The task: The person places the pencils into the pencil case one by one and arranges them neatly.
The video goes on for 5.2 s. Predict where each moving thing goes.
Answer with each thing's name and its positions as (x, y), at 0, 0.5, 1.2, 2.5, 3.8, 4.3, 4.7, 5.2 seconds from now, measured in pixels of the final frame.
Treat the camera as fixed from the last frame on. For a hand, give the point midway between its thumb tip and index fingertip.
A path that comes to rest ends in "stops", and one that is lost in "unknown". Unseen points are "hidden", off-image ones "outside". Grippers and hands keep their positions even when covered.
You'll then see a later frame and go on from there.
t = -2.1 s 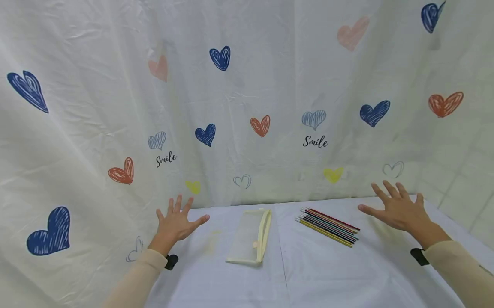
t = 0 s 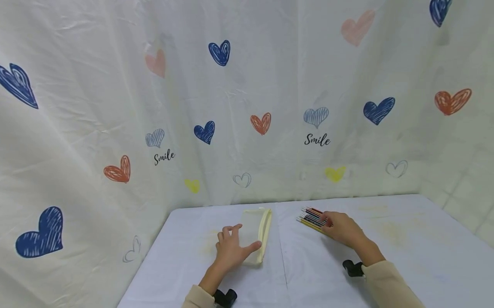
yellow pencil: (319, 230) (319, 230) (320, 236) (311, 235) (282, 240) (271, 240) (267, 237) (263, 238)
right hand: (328, 227) (328, 233) (329, 237) (317, 230) (289, 237) (278, 236) (274, 233) (271, 233)

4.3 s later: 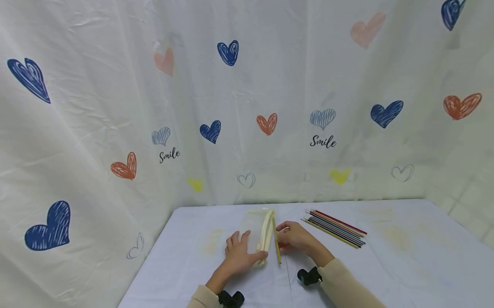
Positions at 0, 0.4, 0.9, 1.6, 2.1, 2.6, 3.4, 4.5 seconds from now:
yellow pencil: (276, 240) (272, 238) (268, 239) (266, 241) (267, 241) (277, 237) (271, 237) (263, 238)
right hand: (282, 237) (278, 234) (275, 234) (277, 238) (276, 244) (284, 240) (275, 234) (272, 235)

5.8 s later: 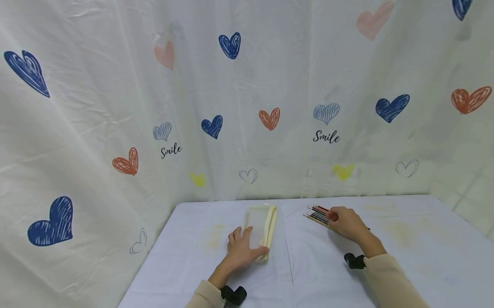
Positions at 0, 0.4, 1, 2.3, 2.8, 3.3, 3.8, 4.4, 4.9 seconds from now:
yellow and black pencil: (324, 225) (324, 225) (328, 230) (316, 226) (312, 226) (305, 230) (292, 234) (278, 234) (272, 233)
right hand: (336, 223) (338, 228) (335, 231) (322, 224) (319, 222) (312, 223) (298, 227) (285, 229) (279, 226)

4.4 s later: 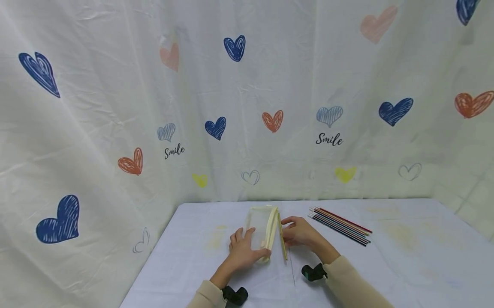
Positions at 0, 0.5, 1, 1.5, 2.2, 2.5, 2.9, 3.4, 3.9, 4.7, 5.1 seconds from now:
yellow and black pencil: (282, 235) (275, 234) (271, 234) (268, 234) (265, 235) hidden hidden hidden hidden hidden hidden
right hand: (287, 230) (281, 228) (279, 228) (277, 228) (276, 229) (283, 225) (307, 218) (332, 214) (340, 222) (340, 231) (339, 232)

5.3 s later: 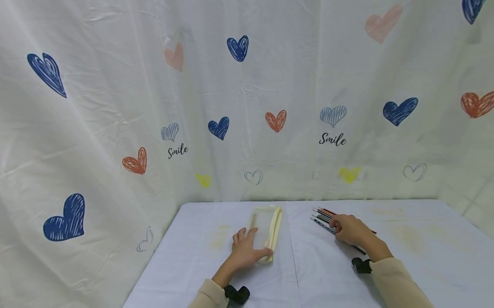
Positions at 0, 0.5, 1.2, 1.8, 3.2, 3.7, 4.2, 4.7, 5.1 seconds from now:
dark blue striped pencil: (338, 235) (333, 233) (322, 229) (318, 228) (289, 237) (282, 235) (277, 235) (274, 235) (268, 233)
right hand: (342, 233) (336, 230) (329, 224) (325, 224) (296, 232) (290, 230) (284, 230) stops

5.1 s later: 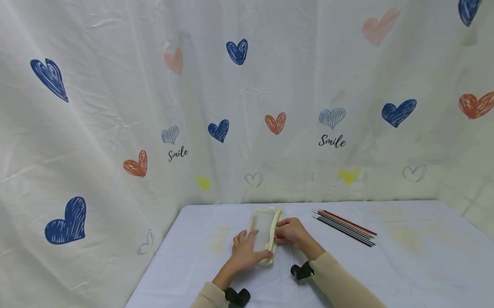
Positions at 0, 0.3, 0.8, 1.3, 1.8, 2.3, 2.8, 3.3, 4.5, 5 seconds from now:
black striped pencil: (343, 232) (343, 232) (343, 232) (343, 232) (343, 232) (337, 233) (338, 234) (339, 234) (329, 228) (318, 231)
right hand: (283, 230) (287, 230) (311, 224) (338, 219) (346, 224) (346, 233) (346, 234) (343, 232) (334, 226) (322, 228)

